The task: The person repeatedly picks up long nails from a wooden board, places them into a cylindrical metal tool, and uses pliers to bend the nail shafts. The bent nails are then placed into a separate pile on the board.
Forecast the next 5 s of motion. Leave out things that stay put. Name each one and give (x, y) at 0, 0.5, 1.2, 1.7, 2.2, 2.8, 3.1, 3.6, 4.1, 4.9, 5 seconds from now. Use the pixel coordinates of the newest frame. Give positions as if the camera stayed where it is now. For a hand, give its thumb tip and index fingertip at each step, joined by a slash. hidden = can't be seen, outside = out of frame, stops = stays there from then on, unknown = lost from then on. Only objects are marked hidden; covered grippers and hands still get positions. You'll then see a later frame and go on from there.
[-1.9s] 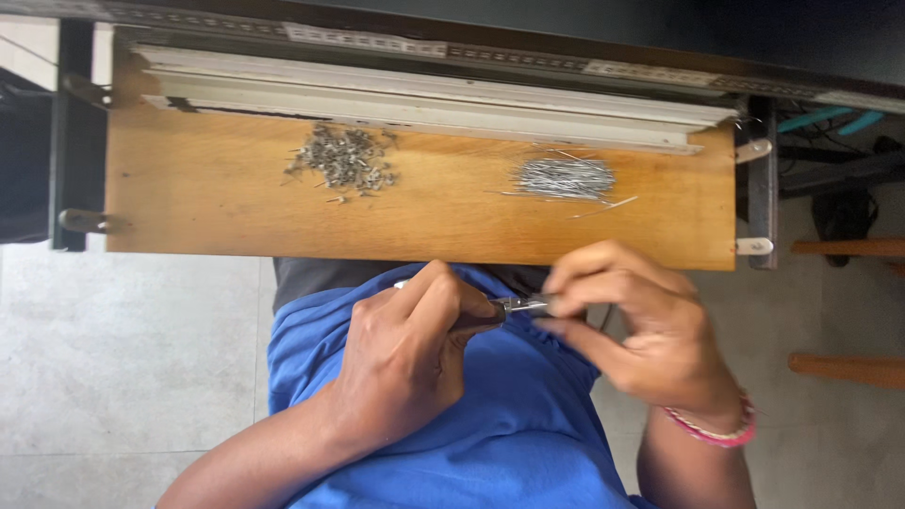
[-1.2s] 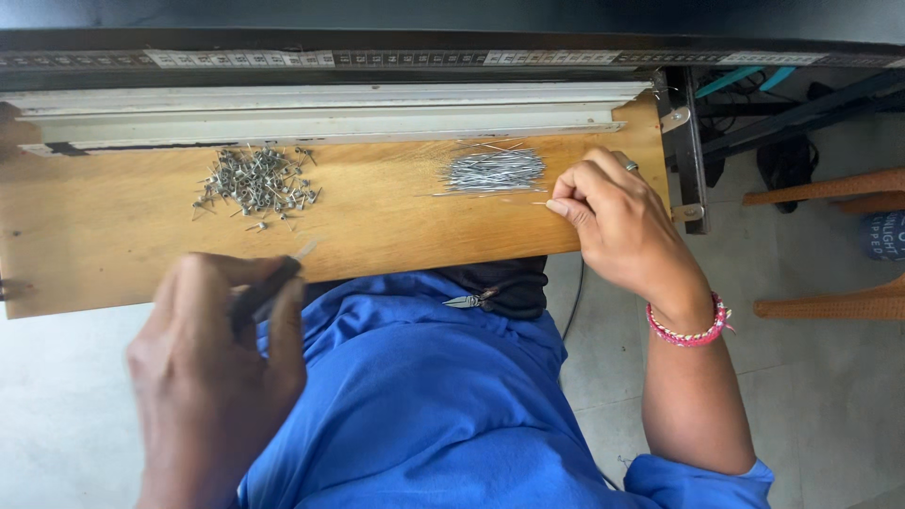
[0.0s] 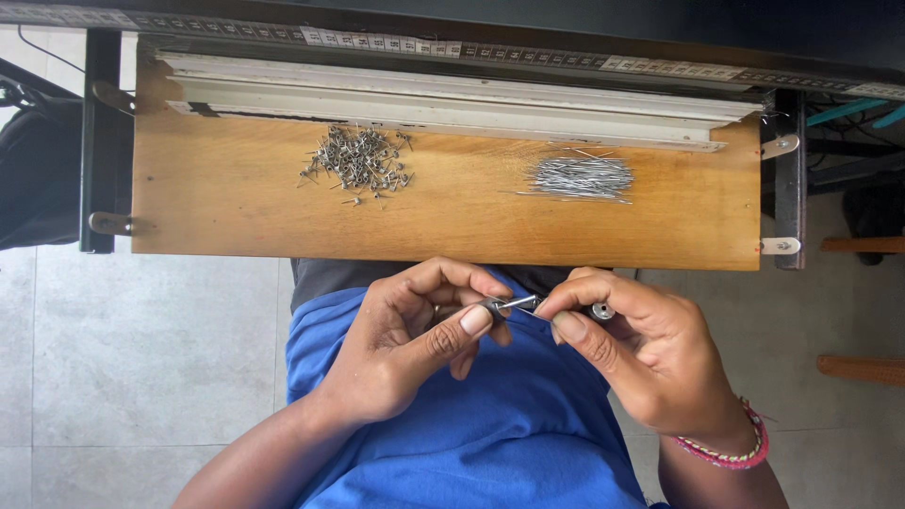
brown cylindrical tool with thin metal pin: (478, 310) (484, 313) (479, 313) (468, 294) (472, 270) (466, 268) (464, 269) (458, 271) (450, 272) (483, 310) (499, 320)
short hollow metal cylinder: (601, 311) (612, 326) (530, 305) (511, 266) (499, 243) (491, 240) (493, 238) (492, 238) (489, 238) (537, 302) (549, 311)
long thin nail: (526, 311) (528, 314) (507, 319) (503, 330) hidden hidden hidden (489, 296) (487, 300) (520, 316) (524, 350)
left hand: (483, 315)/(505, 298) (490, 322)/(514, 298) (500, 324)/(502, 305) (458, 285)/(476, 260) (438, 282)/(472, 243) (440, 283)/(466, 240) (441, 276)/(462, 237) (441, 273)/(458, 236) (446, 269)/(455, 235) (469, 300)/(495, 294) (452, 326)/(528, 288)
right hand: (560, 324)/(541, 320) (568, 328)/(549, 322) (546, 310)/(550, 300) (536, 319)/(535, 293) (529, 298)/(537, 274) (513, 296)/(518, 265) (512, 300)/(517, 274) (528, 309)/(528, 283) (525, 324)/(511, 314) (543, 310)/(535, 285) (571, 300)/(578, 338)

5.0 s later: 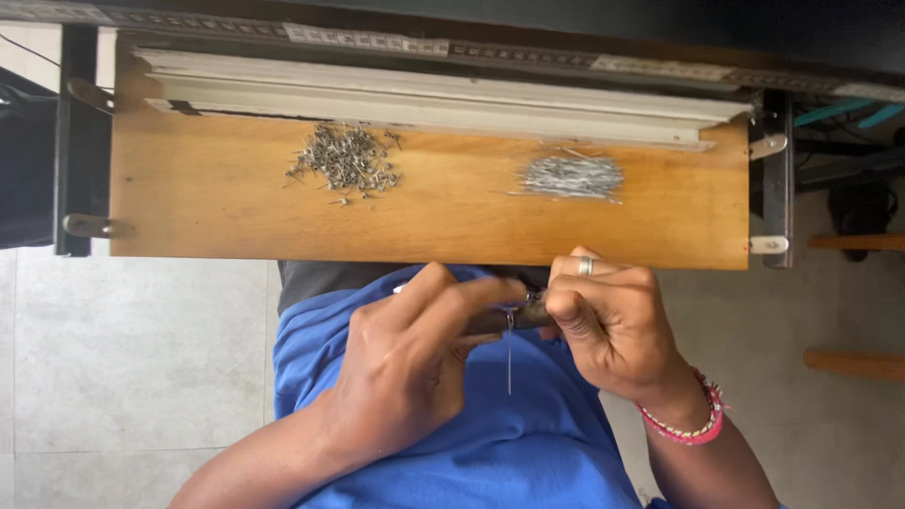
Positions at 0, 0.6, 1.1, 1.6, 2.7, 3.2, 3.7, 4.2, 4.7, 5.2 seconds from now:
brown cylindrical tool with thin metal pin: (484, 322) (486, 323) (494, 326) (384, 271) (410, 270) (471, 314) (459, 312) (457, 307) (470, 312) (479, 315)
short hollow metal cylinder: (534, 312) (540, 312) (541, 316) hidden hidden (590, 303) (549, 285) (538, 292) (527, 301) (521, 304)
long thin nail: (509, 353) (516, 347) (515, 322) hidden hidden hidden hidden hidden hidden hidden
long thin nail: hidden hidden hidden hidden hidden (518, 311) (518, 336) (508, 328) (500, 277) (507, 335)
left hand: (437, 329)/(513, 289) (451, 332)/(506, 298) (470, 318)/(524, 298) (352, 283)/(392, 272) (440, 273)/(422, 258) (479, 320)/(500, 301) (488, 326)/(497, 307) (490, 319)/(497, 303) (461, 303)/(481, 300) (452, 318)/(506, 288)
right hand: (556, 301)/(565, 338) (527, 328)/(534, 305) (548, 313)/(530, 308) (588, 246)/(560, 238) (583, 163)/(582, 169) (542, 317)/(537, 315) (567, 297)/(553, 282) (555, 304)/(571, 292) (520, 303)/(528, 293) (523, 304)/(520, 293)

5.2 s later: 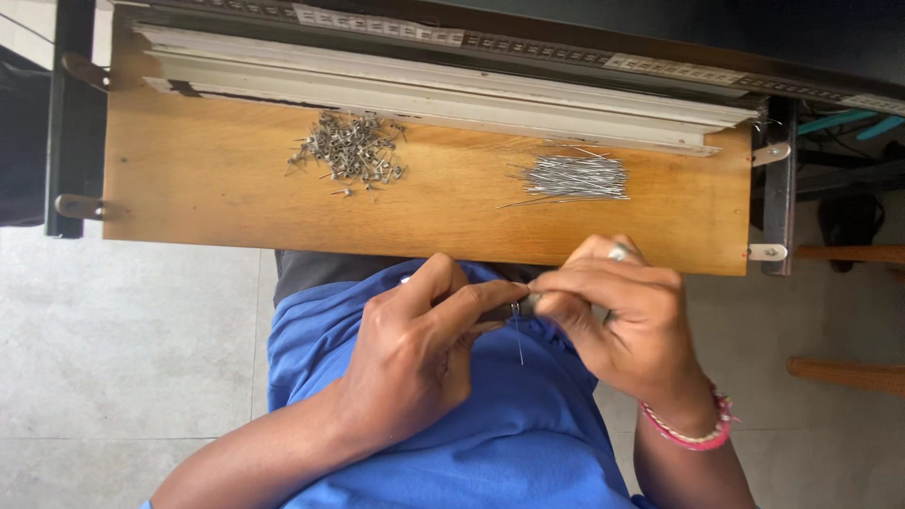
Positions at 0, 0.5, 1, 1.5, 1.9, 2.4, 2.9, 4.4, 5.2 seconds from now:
brown cylindrical tool with thin metal pin: (492, 312) (486, 316) (475, 306) (320, 240) (431, 269) (489, 303) (477, 310) (489, 312) (476, 300)
short hollow metal cylinder: (536, 304) (538, 308) (546, 295) (564, 297) (580, 299) (601, 302) (557, 288) (544, 305) (555, 291)
long thin nail: (519, 334) (520, 301) (508, 305) hidden hidden hidden hidden hidden hidden
long thin nail: hidden hidden hidden hidden hidden (528, 302) (535, 337) (523, 308) (506, 301)
left hand: (464, 314)/(521, 287) (467, 314)/(499, 302) (452, 303)/(473, 313) (339, 234)/(312, 242) (465, 276)/(451, 256) (493, 308)/(516, 295) (503, 328)/(514, 305) (458, 324)/(512, 282) (460, 293)/(472, 305)
right hand: (539, 304)/(534, 292) (545, 306)/(543, 301) (541, 312)/(556, 301) (588, 174)/(588, 184) (594, 180)/(588, 189) (540, 311)/(550, 296) (556, 314)/(554, 292) (559, 296)/(560, 311) (546, 311)/(563, 293)

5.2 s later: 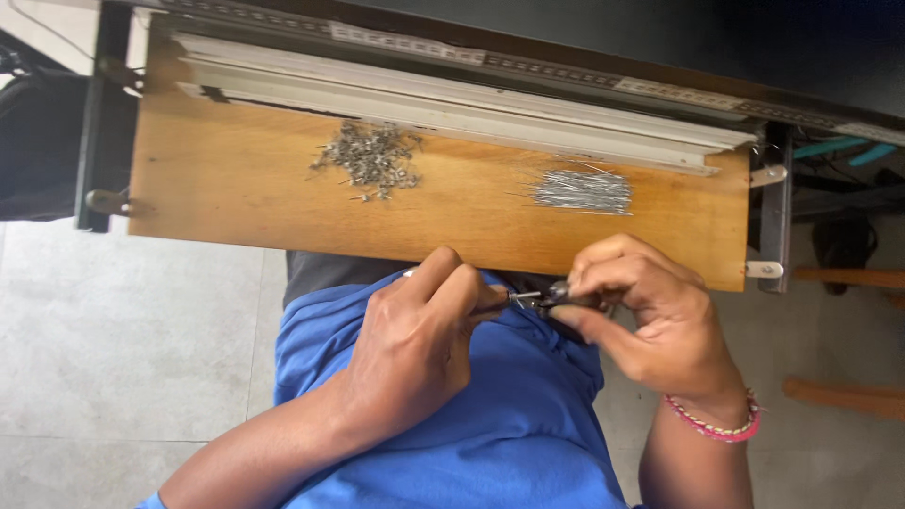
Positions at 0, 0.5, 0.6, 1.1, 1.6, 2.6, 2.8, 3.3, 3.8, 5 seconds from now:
brown cylindrical tool with thin metal pin: (489, 301) (346, 231) (377, 241) (464, 272) (479, 273) (481, 303) (480, 302) (486, 308) (499, 321) (393, 250)
short hollow metal cylinder: (566, 294) hidden hidden hidden (622, 207) (561, 294) (563, 292) (536, 304) (549, 311) (625, 249)
long thin nail: hidden hidden hidden hidden hidden (530, 339) (525, 335) (516, 277) (522, 338) hidden
left hand: (474, 294)/(486, 306) (358, 236)/(344, 234) (397, 242)/(377, 250) (494, 283)/(475, 265) (502, 287)/(488, 263) (509, 321)/(515, 304) (510, 316)/(512, 304) (475, 311)/(492, 291) (467, 324)/(526, 297) (388, 263)/(398, 255)
right hand: (556, 313)/(574, 296) (591, 182)/(591, 189) (595, 181)/(592, 187) (584, 195)/(583, 197) (583, 195)/(583, 208) (559, 321)/(586, 295) (572, 310)/(577, 297) (544, 297)/(546, 303) (539, 319)/(534, 302) (601, 247)/(597, 245)

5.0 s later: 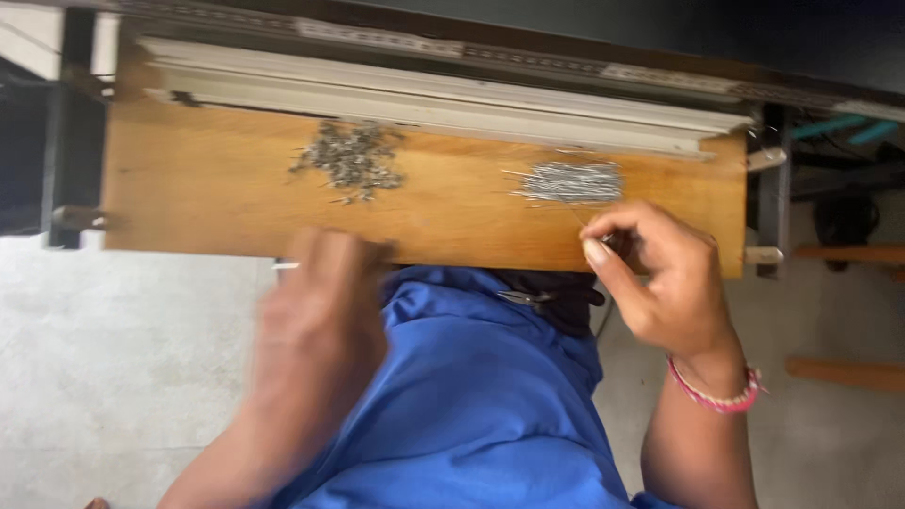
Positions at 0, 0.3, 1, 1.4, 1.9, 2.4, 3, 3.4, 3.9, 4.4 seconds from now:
brown cylindrical tool with thin metal pin: (376, 254) (322, 254) (477, 318) (479, 319) (469, 323) (472, 319) (483, 320) stops
short hollow metal cylinder: (617, 243) (613, 261) (603, 317) (605, 322) (592, 288) (565, 312) (532, 314) (537, 314) (539, 318) (553, 316)
long thin nail: hidden hidden (529, 313) (525, 316) (532, 352) (524, 346) (513, 364) (512, 357) (514, 320) (514, 316)
left hand: (371, 268)/(381, 259) (342, 253)/(315, 260) (497, 331)/(512, 303) (492, 329)/(513, 307) (500, 340)/(510, 318) (496, 331)/(507, 315) (474, 315)/(515, 298) (478, 317)/(512, 303) (467, 319)/(520, 306) (458, 325)/(520, 300)
right hand: (592, 241)/(588, 240) (587, 179)/(585, 186) (556, 320)/(543, 315) (560, 324)/(543, 322) (582, 322)/(553, 306) (581, 339)/(578, 327) (531, 337)/(540, 307) (532, 328)/(537, 313) (562, 307)/(563, 335) (531, 335)/(542, 313)

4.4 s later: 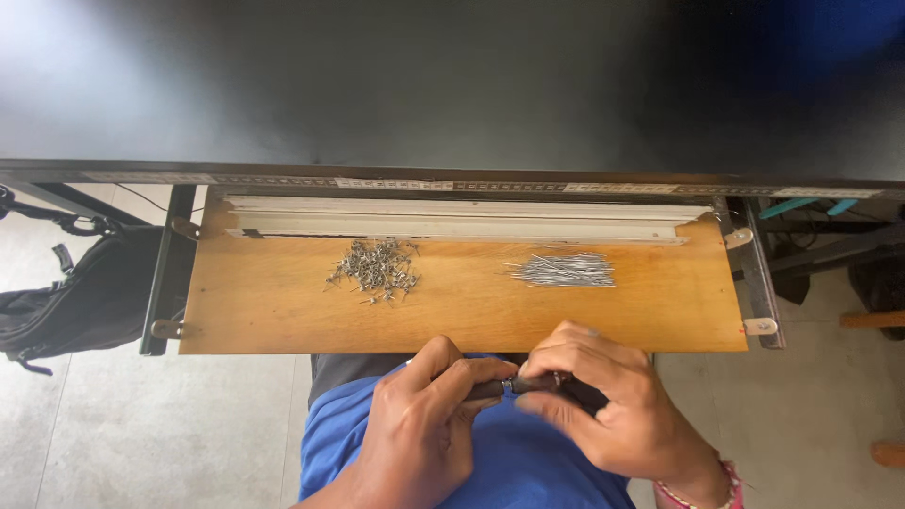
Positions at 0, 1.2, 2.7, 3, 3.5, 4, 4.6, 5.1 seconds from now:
brown cylindrical tool with thin metal pin: (485, 389) (423, 358) (476, 390) (478, 394) (476, 403) (479, 403) (344, 335) (415, 353)
short hollow metal cylinder: (537, 382) hidden (513, 378) (515, 381) (508, 392) (522, 389) (605, 293) hidden
long thin nail: hidden hidden (503, 427) (500, 420) (497, 389) (497, 398) hidden hidden
left hand: (460, 397)/(511, 370) (453, 363)/(444, 346) (463, 388)/(492, 367) (466, 389)/(496, 365) (449, 410)/(479, 395) (457, 399)/(500, 377) (346, 340)/(346, 336) (442, 355)/(428, 344)
right hand: (519, 401)/(527, 379) (577, 270)/(574, 271) (518, 378)/(523, 365) (510, 389)/(504, 365) (512, 388)/(517, 384) (505, 411)/(509, 377) (570, 297)/(574, 296) (572, 263)/(569, 267)

